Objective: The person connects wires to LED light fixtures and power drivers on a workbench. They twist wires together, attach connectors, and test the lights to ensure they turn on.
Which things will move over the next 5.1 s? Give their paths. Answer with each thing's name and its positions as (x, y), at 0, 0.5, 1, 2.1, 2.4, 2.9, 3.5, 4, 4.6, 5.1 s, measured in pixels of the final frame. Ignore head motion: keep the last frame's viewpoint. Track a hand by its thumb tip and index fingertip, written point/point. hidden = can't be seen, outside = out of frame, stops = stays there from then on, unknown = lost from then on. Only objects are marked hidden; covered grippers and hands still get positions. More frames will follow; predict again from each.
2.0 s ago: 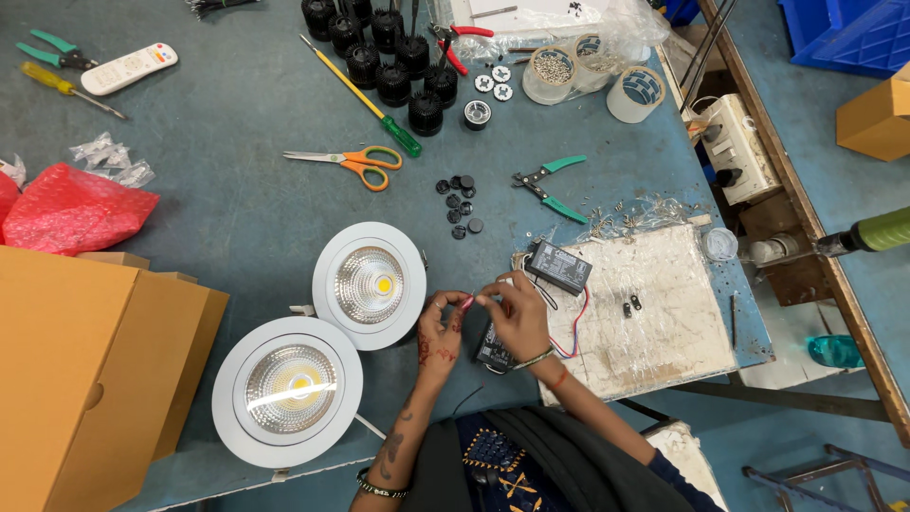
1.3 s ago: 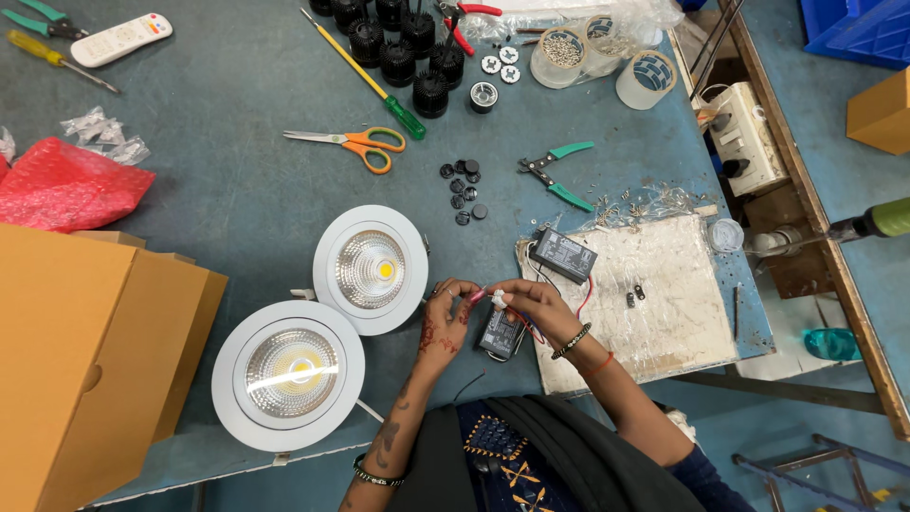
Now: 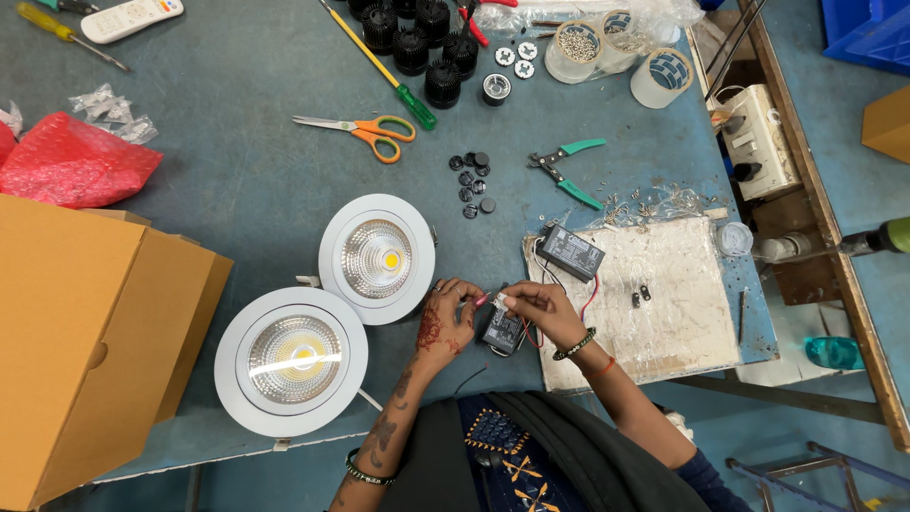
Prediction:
left hand: (473, 303)/(478, 299) (471, 303)/(478, 300) (473, 303)/(478, 299) (480, 297)/(483, 291) (478, 320)/(487, 313) (478, 314)/(481, 317) (475, 318)/(477, 323) (468, 318)/(471, 316) stops
right hand: (506, 301)/(498, 299) (503, 310)/(497, 300) (502, 311)/(495, 304) (502, 299)/(490, 293) (503, 303)/(492, 308) (497, 308)/(488, 312) (492, 317)/(482, 309) (491, 312)/(478, 311) (489, 306)/(477, 307) (486, 306)/(476, 312)

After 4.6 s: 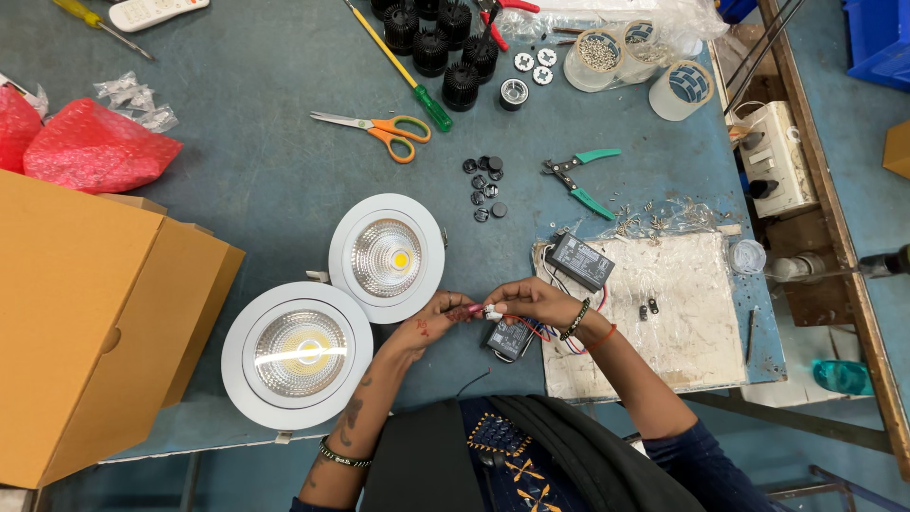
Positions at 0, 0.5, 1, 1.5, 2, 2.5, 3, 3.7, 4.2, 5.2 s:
black LED driver with wires and white connector: (509, 338) (510, 337) (506, 340) (506, 339) (504, 337) (491, 343) (487, 346) (505, 344) stops

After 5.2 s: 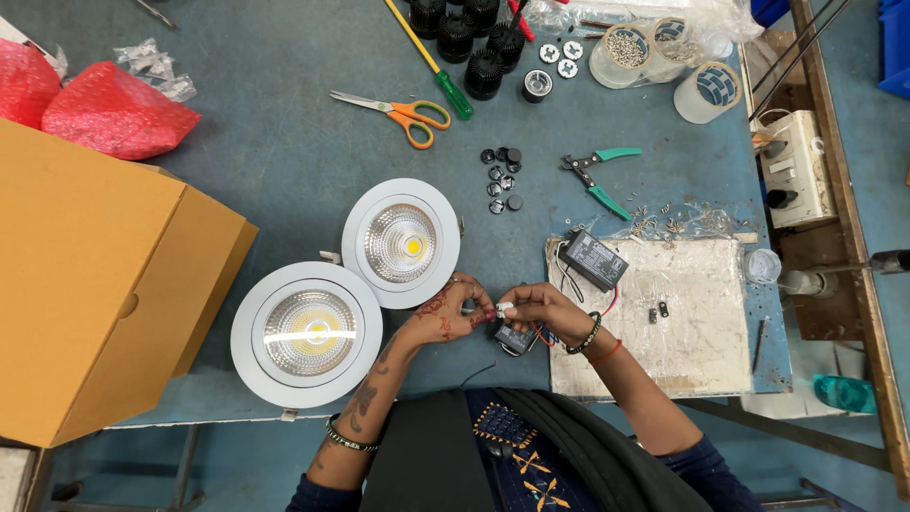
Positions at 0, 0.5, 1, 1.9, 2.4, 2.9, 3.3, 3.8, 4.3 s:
right hand: (507, 311)/(498, 314) (504, 317)/(499, 310) (501, 316)/(495, 311) (511, 307)/(503, 305) (506, 309)/(500, 307) (513, 301)/(503, 300) (506, 305)/(497, 303) (518, 305)/(507, 303) (521, 301)/(519, 295)

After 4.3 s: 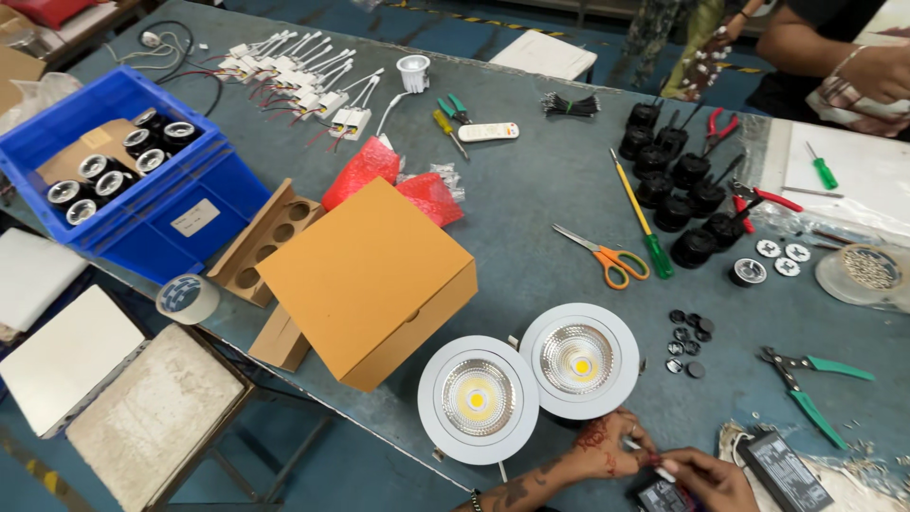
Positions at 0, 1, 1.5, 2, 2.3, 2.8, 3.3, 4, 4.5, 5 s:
black LED driver with wires and white connector: (663, 496) (688, 479) (689, 486) (691, 412) (676, 406) (649, 402) stops
black LED driver with wires and white connector: (785, 474) (785, 474) (773, 460) (796, 510) outside (750, 506) stops
smaller white round LED downlight: (580, 360) (580, 360) (580, 360) (580, 360) (580, 360) (580, 360) (580, 360) (564, 349) stops
larger white round LED downlight: (478, 400) (478, 400) (478, 400) (478, 400) (478, 400) (478, 400) (478, 400) (480, 404) (489, 417) (491, 422)
left hand: (650, 461)/(649, 454) (602, 502)/(613, 466) (680, 503)/(704, 454) (697, 448)/(713, 399) (688, 448)/(699, 393) outside (538, 492)/(549, 480) (571, 484)/(577, 485) (576, 496)/(584, 495) (584, 491)/(586, 487)
right hand: (667, 464)/(666, 458) outside/(781, 475) (787, 490)/(812, 450) outside outside outside/(688, 507) outside/(638, 490) (602, 396)/(621, 377) (595, 366)/(595, 357) (605, 492)/(599, 476)

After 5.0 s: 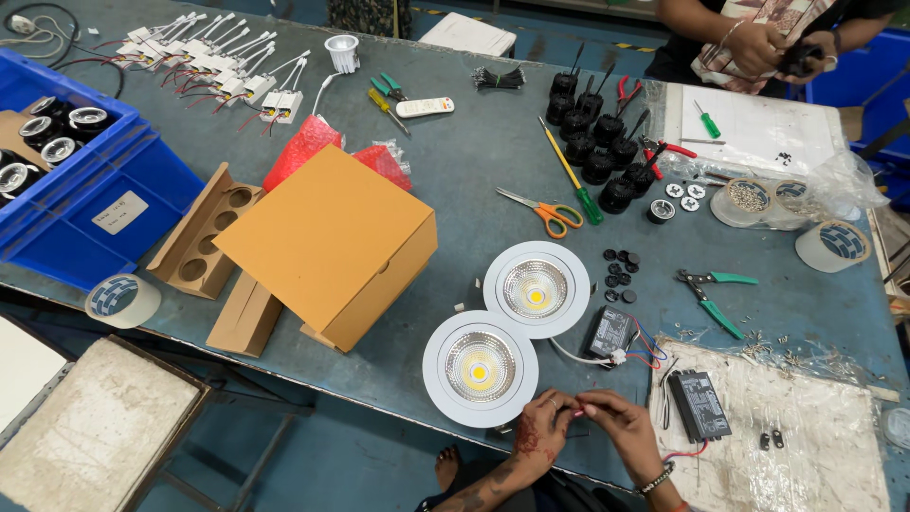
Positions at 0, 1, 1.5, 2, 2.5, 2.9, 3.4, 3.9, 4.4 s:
left hand: (573, 409)/(575, 405) (569, 424)/(576, 417) (569, 424)/(572, 418) (568, 422)/(570, 420) (574, 422)/(568, 425) (573, 432)/(572, 429) (574, 428)/(573, 428) (568, 426)/(572, 427) (565, 424)/(570, 426)
right hand: (588, 410)/(581, 399) (592, 425)/(592, 407) (587, 424)/(588, 417) (602, 421)/(598, 434) (587, 429)/(586, 419) (589, 430)/(588, 443) (595, 442)/(587, 428) (588, 429)/(586, 449) (596, 433)/(598, 421)

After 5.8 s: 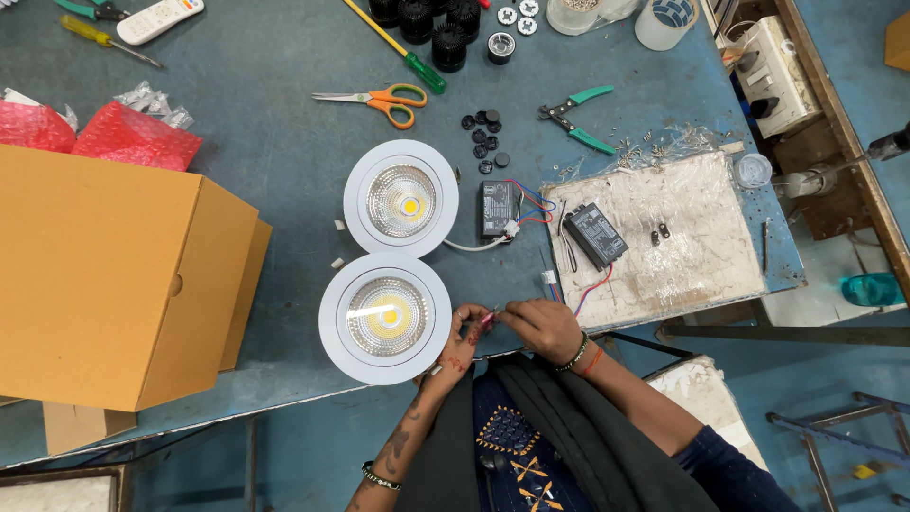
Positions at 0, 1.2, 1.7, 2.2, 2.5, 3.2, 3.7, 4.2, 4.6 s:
right hand: (514, 325)/(501, 313) (508, 326)/(506, 322) (512, 321)/(502, 310) (510, 317)/(510, 319) (548, 297)/(541, 306) (546, 282)/(537, 287) (517, 321)/(511, 318) (517, 320)/(509, 287) (534, 309)/(527, 294)

